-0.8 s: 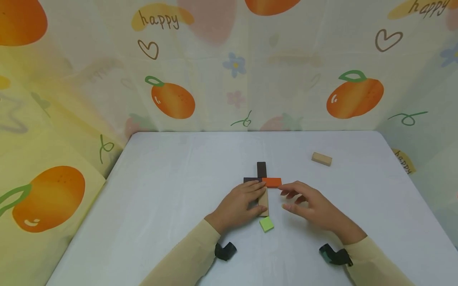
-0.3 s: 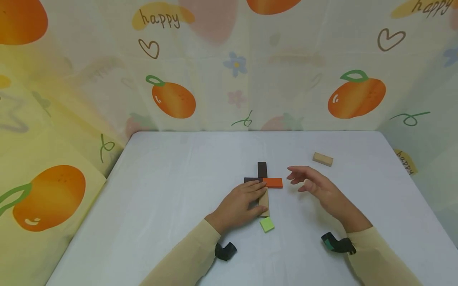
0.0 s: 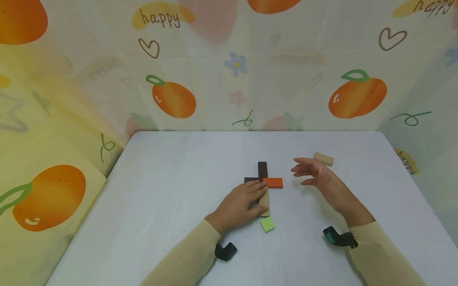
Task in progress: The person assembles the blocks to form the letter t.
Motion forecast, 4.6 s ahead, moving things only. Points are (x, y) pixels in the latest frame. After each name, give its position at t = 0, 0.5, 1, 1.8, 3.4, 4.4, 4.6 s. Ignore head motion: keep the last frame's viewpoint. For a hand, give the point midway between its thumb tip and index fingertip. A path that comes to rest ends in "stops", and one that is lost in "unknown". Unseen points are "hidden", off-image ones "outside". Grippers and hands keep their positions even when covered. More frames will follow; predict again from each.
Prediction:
short light wooden block: (324, 159) (324, 159) (324, 159) (324, 159) (323, 165) (321, 166) (319, 166)
right hand: (299, 163) (313, 152) (327, 144) (325, 154) (317, 164) (314, 162) (312, 163)

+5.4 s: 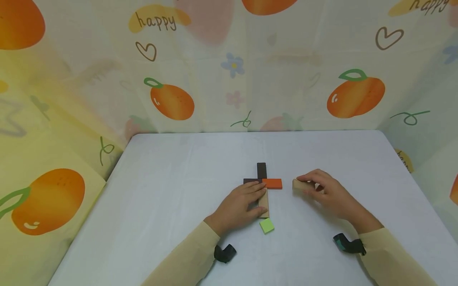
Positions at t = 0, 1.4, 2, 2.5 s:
short light wooden block: (303, 186) (293, 218) (289, 230) hidden
right hand: (295, 185) (285, 218) (279, 230) unknown

